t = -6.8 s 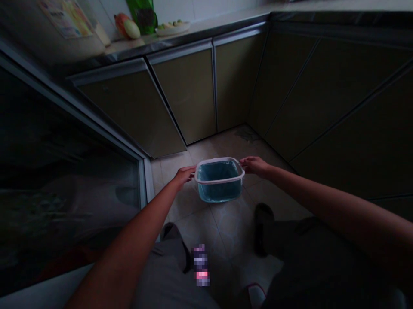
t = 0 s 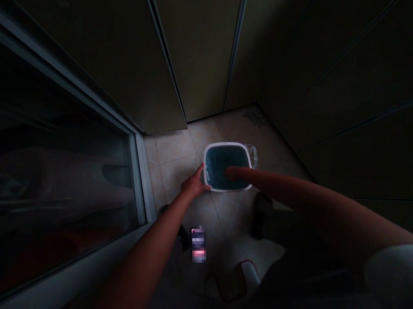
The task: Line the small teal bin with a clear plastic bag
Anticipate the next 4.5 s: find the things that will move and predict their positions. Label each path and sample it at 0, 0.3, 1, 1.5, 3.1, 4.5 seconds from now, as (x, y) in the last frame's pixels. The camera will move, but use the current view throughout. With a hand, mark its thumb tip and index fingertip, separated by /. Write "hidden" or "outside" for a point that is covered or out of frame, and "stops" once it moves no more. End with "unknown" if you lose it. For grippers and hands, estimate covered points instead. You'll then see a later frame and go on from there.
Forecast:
white hinged bin rim: (227, 167) (227, 167) (227, 167) (227, 167) (229, 169) (232, 125)
left hand: (211, 188)/(202, 165) (211, 188)/(202, 164) (205, 190)/(200, 194) (218, 172)/(195, 118) (214, 215)/(221, 192) (212, 205)/(218, 188)

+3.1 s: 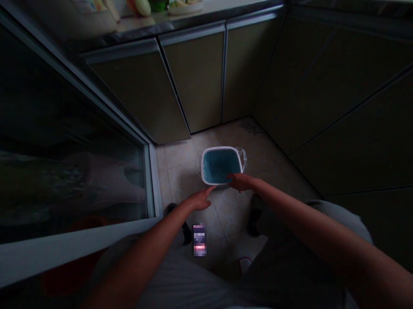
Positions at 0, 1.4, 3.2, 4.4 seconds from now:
clear plastic bag: (222, 166) (222, 166) (220, 170) (223, 207)
white hinged bin rim: (221, 167) (220, 132) stops
left hand: (209, 203)/(216, 186) (209, 196)/(214, 184) (187, 165)/(190, 170) (142, 173)/(155, 155)
right hand: (230, 185)/(226, 180) (232, 138)/(234, 126) (249, 156)/(249, 162) unknown

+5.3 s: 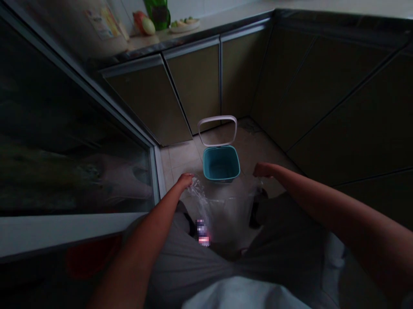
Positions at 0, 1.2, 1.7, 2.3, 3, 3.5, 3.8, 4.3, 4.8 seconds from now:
clear plastic bag: (226, 210) (222, 197) stops
white hinged bin rim: (217, 131) (217, 131) (216, 131) (220, 156) (221, 162) stops
left hand: (195, 175)/(196, 178) (199, 165)/(197, 159) (196, 169)/(194, 162) (199, 172)/(197, 165) (193, 177)/(195, 176) (208, 164)/(197, 170) (179, 142)/(185, 157) (176, 120)/(187, 139) (191, 127)/(190, 141)
right hand: (256, 175)/(259, 178) (248, 160)/(251, 158) (231, 126)/(234, 115) (238, 164)/(240, 155) (257, 166)/(257, 161) (248, 159)/(253, 164) (256, 130)/(260, 146) (253, 112)/(247, 131) (241, 124)/(242, 139)

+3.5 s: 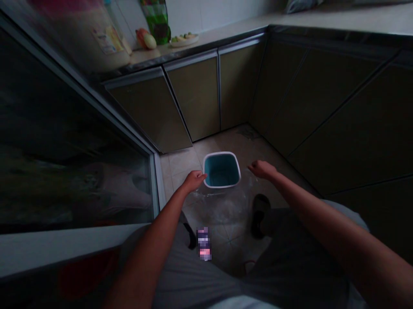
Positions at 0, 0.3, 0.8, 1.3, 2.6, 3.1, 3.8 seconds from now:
white hinged bin rim: (221, 170) (221, 170) (221, 170) (221, 170) (218, 138) (217, 137) (216, 140)
left hand: (208, 172)/(197, 178) (179, 153)/(184, 167) (175, 129)/(186, 148) (190, 136)/(190, 150) (212, 201)/(214, 188) (214, 201)/(214, 189) (202, 193)/(197, 194)
right hand: (248, 166)/(253, 171) (256, 139)/(260, 155) (251, 121)/(246, 139) (241, 132)/(242, 147) (230, 138)/(229, 133) (231, 137)/(230, 130) (249, 181)/(254, 178)

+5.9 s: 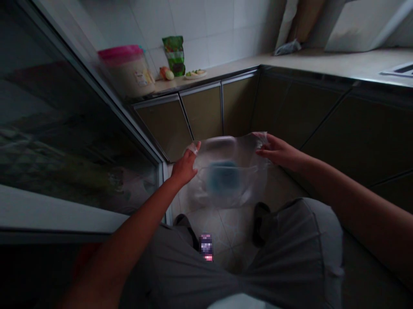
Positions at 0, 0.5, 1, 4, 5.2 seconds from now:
clear plastic bag: (226, 173) (224, 157) (221, 167) (221, 176) (223, 176)
left hand: (199, 169)/(200, 145) (202, 168)/(202, 144) (201, 169)/(202, 168) (212, 153)/(210, 144) (211, 185)/(213, 182)
right hand: (255, 152)/(251, 135) (251, 155)/(251, 132) (253, 169)/(253, 165) (235, 189)/(232, 187) (240, 183)/(235, 180)

